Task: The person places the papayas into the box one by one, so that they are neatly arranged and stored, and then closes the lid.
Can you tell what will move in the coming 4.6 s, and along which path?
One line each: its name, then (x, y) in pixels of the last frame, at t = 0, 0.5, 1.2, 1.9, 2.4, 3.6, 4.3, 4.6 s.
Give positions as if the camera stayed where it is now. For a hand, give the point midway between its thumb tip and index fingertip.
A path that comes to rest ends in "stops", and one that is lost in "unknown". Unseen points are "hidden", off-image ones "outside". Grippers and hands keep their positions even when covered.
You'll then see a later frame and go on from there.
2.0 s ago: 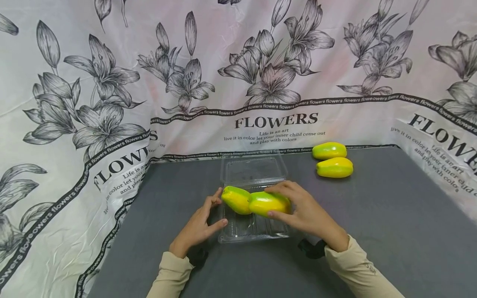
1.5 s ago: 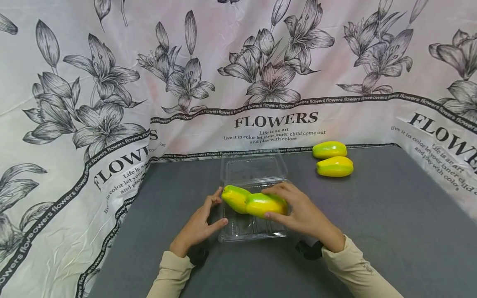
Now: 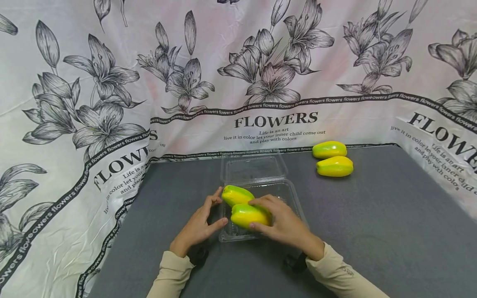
yellow-green papaya: (251, 216) (248, 217) (243, 221) stops
right hand: (253, 214) (249, 215) (245, 219) (246, 219) (248, 217) (276, 200) (301, 188) (310, 184)

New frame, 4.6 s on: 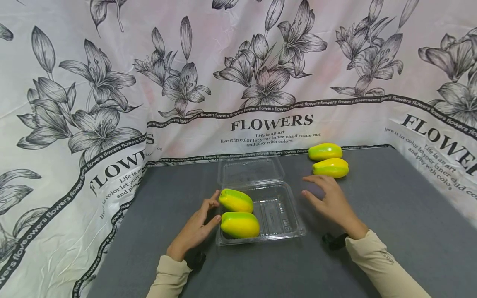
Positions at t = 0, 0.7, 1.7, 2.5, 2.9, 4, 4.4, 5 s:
yellow-green papaya: (331, 168) (331, 168) (330, 169) (330, 169) (329, 169) (328, 170) (322, 174) (312, 179)
right hand: (306, 186) (319, 177) (328, 168) (331, 167) (330, 166) (330, 168) (325, 172) (315, 175)

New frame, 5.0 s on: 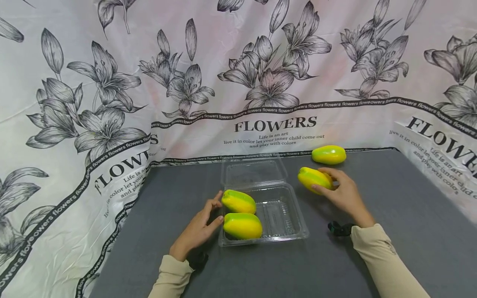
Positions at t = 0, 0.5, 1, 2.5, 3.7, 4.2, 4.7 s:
yellow-green papaya: (315, 180) (311, 180) (306, 182) (290, 186) (277, 196) stops
right hand: (319, 177) (314, 178) (309, 178) (293, 183) (281, 194) stops

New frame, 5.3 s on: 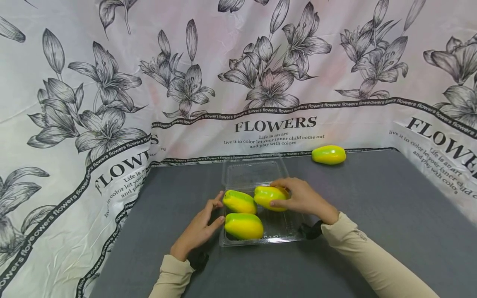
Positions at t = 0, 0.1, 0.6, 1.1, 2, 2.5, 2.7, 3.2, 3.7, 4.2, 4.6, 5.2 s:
right hand: (274, 195) (273, 196) (273, 198) (273, 198) (274, 197) (287, 190) (294, 188) (306, 185) (316, 181) (322, 174) (327, 166) (330, 154)

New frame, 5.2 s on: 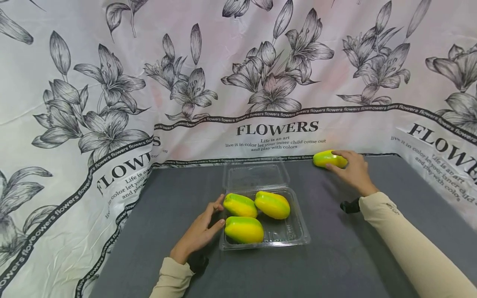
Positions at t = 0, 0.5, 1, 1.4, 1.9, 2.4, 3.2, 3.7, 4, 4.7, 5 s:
yellow-green papaya: (330, 159) (331, 159) (329, 159) (329, 159) (330, 160) (327, 165) (320, 172) (313, 174) (309, 176) (304, 178) (299, 182)
right hand: (332, 158) (334, 156) (331, 153) (330, 155) (331, 157) (329, 161) (324, 168) (317, 170) (314, 171) (308, 175) (303, 178)

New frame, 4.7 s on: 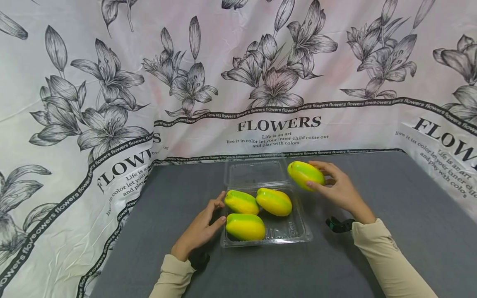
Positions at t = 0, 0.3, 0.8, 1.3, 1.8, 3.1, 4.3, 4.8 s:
yellow-green papaya: (306, 175) (300, 179) (295, 185) (291, 191) (285, 203) (279, 222) stops
right hand: (310, 172) (305, 175) (299, 180) (294, 187) (286, 199) (282, 218) (290, 205) (295, 186)

